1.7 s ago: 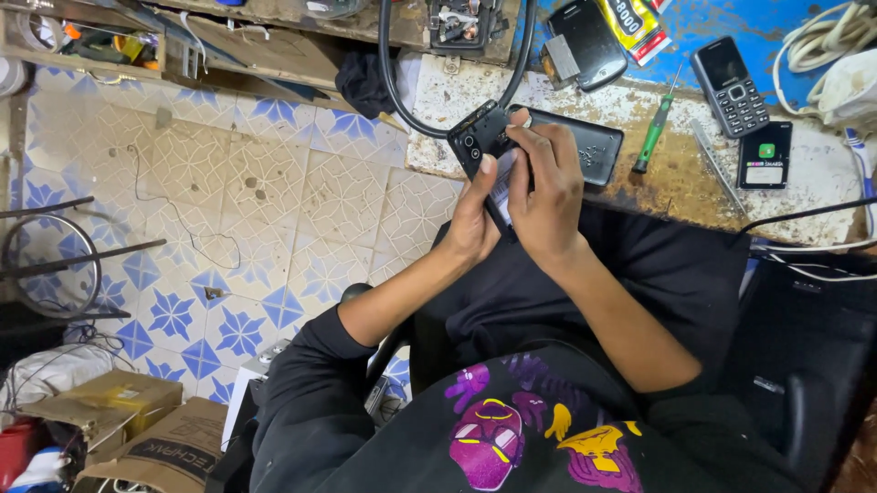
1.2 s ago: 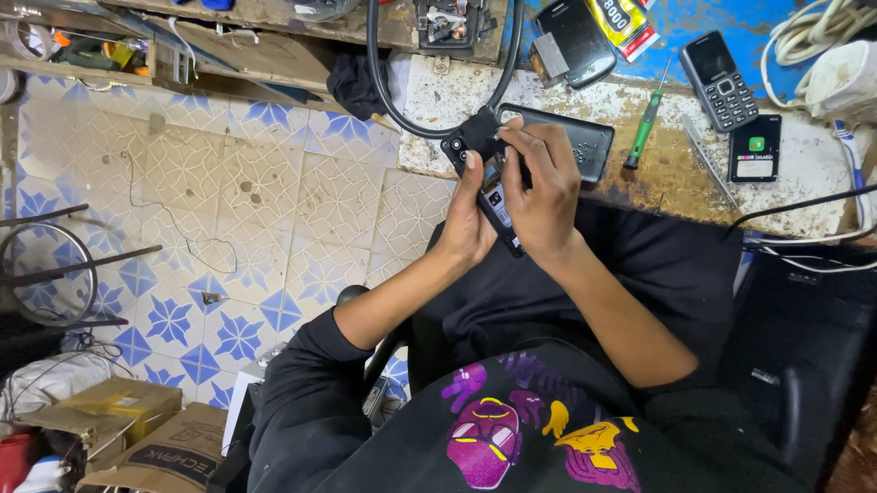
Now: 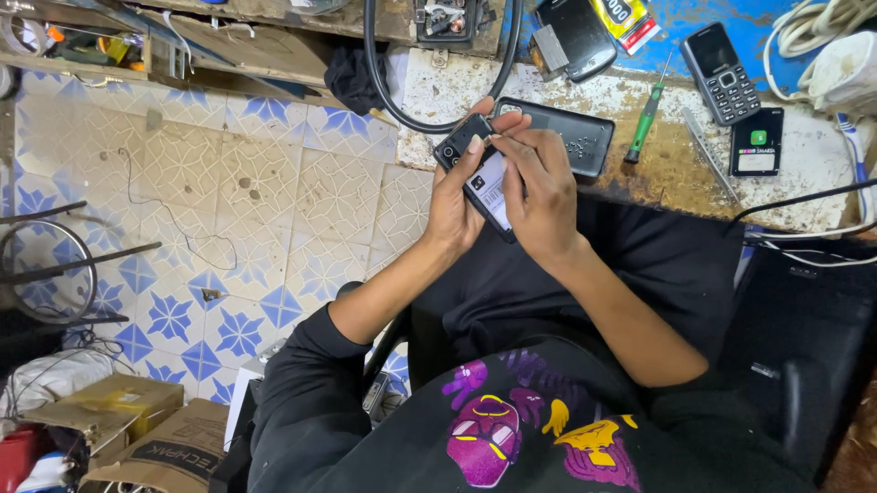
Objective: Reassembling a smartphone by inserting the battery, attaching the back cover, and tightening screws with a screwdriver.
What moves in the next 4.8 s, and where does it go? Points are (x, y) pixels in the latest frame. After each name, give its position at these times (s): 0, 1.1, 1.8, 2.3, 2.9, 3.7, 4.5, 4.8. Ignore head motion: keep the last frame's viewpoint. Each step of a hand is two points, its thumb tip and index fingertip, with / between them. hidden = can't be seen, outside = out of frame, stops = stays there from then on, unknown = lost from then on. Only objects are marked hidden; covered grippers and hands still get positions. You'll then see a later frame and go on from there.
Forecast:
black smartphone with open back: (484, 178) (481, 168) (483, 168) (486, 171) (499, 189) (506, 207) (521, 218) (515, 213)
left hand: (478, 142)/(489, 102) (474, 138)/(474, 87) (470, 134)/(471, 79) (471, 135)/(472, 80) (494, 158)/(512, 99) (510, 190)/(535, 161) (521, 184)/(552, 162) (517, 177)/(540, 145)
right hand: (512, 152)/(491, 132) (534, 189)/(511, 187) (488, 224)/(480, 240) (522, 197)/(498, 217) (531, 196)/(522, 233) (535, 202)/(530, 221) (561, 184)/(532, 204) (543, 188)/(518, 193)

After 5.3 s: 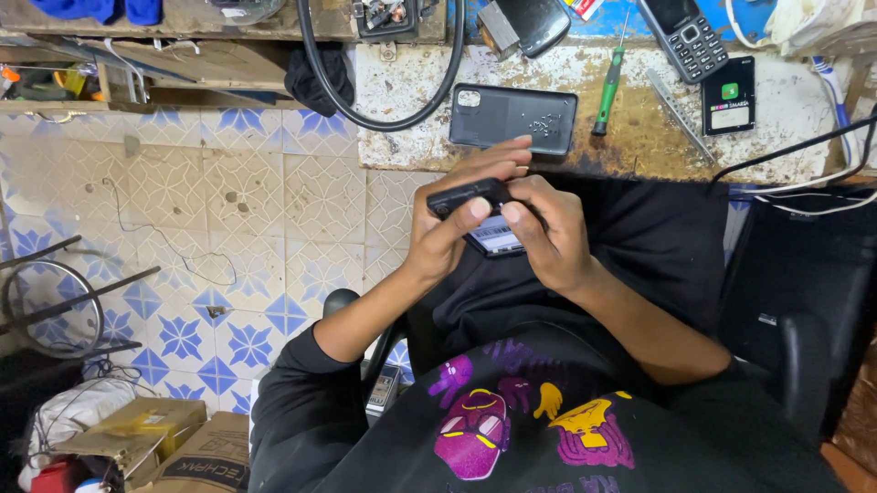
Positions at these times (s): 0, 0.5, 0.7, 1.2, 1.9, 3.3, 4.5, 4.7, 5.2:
black smartphone with open back: (480, 214) (488, 231) (498, 225) (515, 217) (504, 174) (557, 131) (502, 107) (507, 116) (448, 221)
left hand: (490, 203)/(514, 162) (525, 245)/(543, 202) (521, 240)/(531, 176) (487, 200)/(512, 184) (471, 163)/(478, 158) (534, 203)/(525, 228) (492, 179)/(497, 202) (514, 184)/(508, 184) (440, 230)/(437, 210)
right hand: (519, 202)/(498, 199) (524, 231)/(519, 218) (539, 209)/(529, 206) (554, 192)/(542, 195) (535, 160)/(526, 182) (596, 131)/(574, 150) (524, 183)/(517, 157) (532, 189)/(531, 164) (473, 253)/(481, 220)

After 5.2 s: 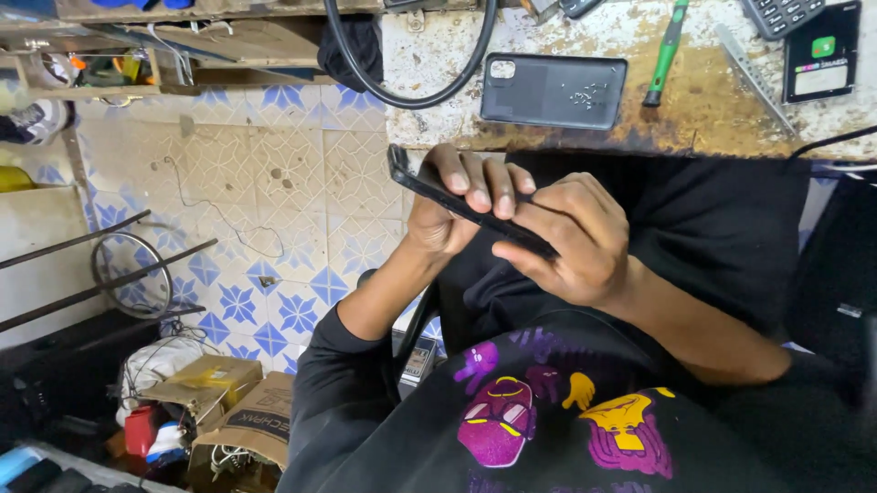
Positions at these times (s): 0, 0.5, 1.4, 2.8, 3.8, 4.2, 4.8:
black smartphone with open back: (470, 205) (467, 203) (463, 207) (460, 187) (467, 192) (456, 205) (464, 200)
left hand: (463, 214)/(460, 193) (472, 223)/(480, 198) (480, 241)/(489, 214) (433, 196)/(445, 167) (472, 210)/(466, 183) (484, 235)/(485, 214) (460, 224)/(456, 203)
right hand: (495, 241)/(506, 205) (492, 224)/(506, 206) (493, 223)/(505, 215) (489, 196)/(492, 182) (487, 197)/(489, 176) (493, 218)/(484, 208) (494, 210)/(493, 195)

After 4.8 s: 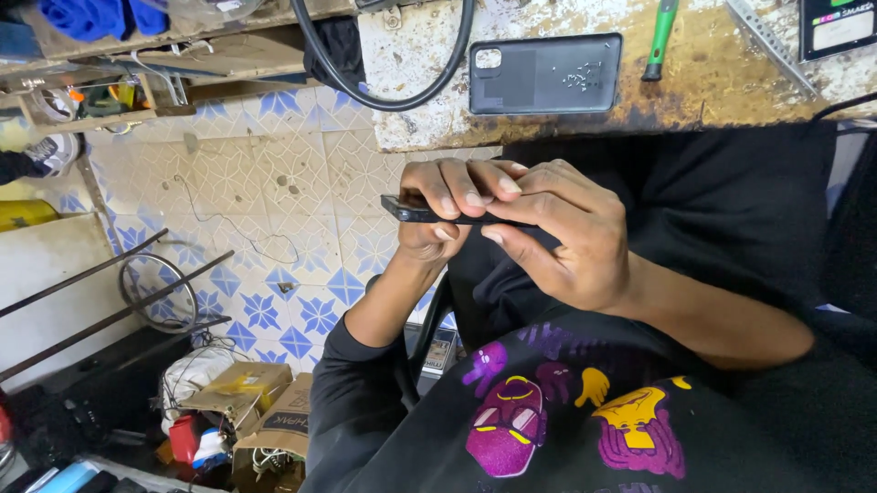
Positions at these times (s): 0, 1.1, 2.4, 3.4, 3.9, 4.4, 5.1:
black smartphone with open back: (459, 215) (470, 212) (462, 206) (457, 171) stops
left hand: (457, 238)/(452, 216) (496, 231)/(494, 213) (458, 230)/(446, 209) (408, 151)/(440, 61) (377, 139)/(462, 109) (376, 158)/(419, 120) (479, 194)/(435, 121)
right hand: (490, 225)/(487, 208) (503, 218)/(491, 203) (514, 214)/(501, 197) (528, 179)/(508, 131) (506, 215)/(507, 193) (483, 222)/(492, 194) (481, 213)/(481, 191)

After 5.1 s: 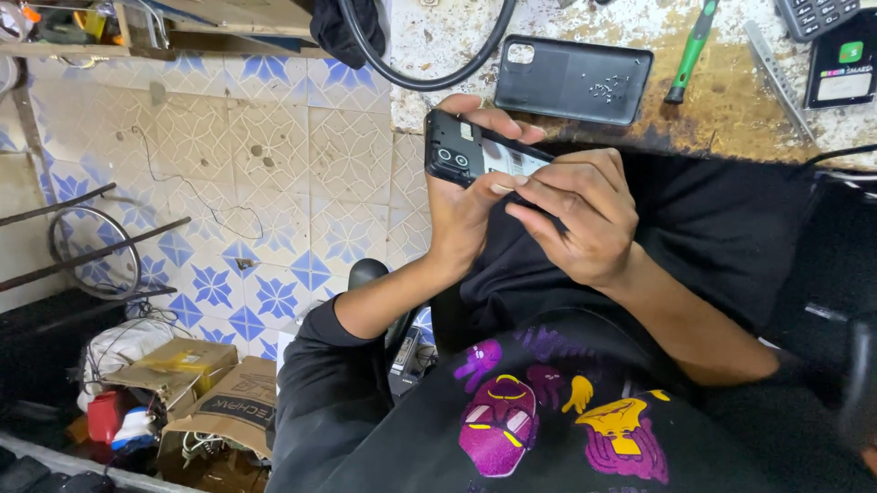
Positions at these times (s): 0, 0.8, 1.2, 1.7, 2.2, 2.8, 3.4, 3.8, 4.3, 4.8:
black smartphone with open back: (486, 157) (468, 139) (489, 128) (483, 125) (493, 131) (502, 135) stops
green-handled screwdriver: (693, 48) (693, 48) (720, 24) (676, 87) (662, 95) (646, 114) (632, 130) (630, 135) stops
left hand: (516, 181)/(473, 102) (428, 101)/(483, 56) (442, 90)/(525, 59) (461, 89)/(521, 57) (493, 98)/(550, 82) (503, 110)/(563, 82) (500, 115)/(560, 79) stops
right hand: (509, 201)/(513, 180) (648, 76)/(667, 44) (730, 58)/(720, 14) (699, 91)/(699, 88) (702, 102)/(701, 95) (693, 114)/(690, 113) (665, 141)/(664, 126) (656, 146)/(656, 131) stops

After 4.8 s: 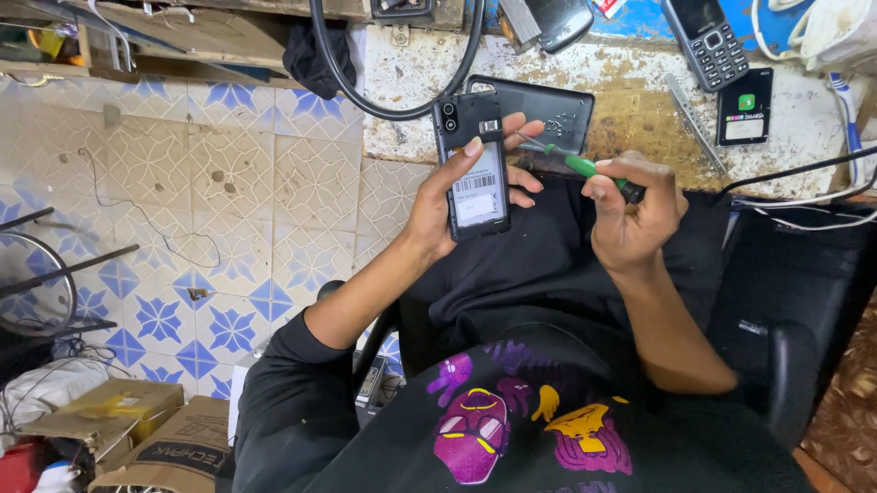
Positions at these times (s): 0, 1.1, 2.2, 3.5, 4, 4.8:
black smartphone with open back: (473, 166) (464, 157) (439, 158) (430, 157) stops
green-handled screwdriver: (580, 164) (600, 190) (512, 248) (514, 240) (513, 237) (605, 164)
left hand: (471, 149)/(523, 115) (448, 128)/(502, 99) (426, 118)/(494, 125) (440, 133)/(462, 131) (451, 135)/(478, 136) (413, 116)/(490, 121)
right hand: (601, 178)/(601, 166) (638, 211)/(641, 200) (545, 255)/(538, 243) (529, 252)/(529, 234) (530, 242)/(543, 233) (617, 170)/(629, 167)

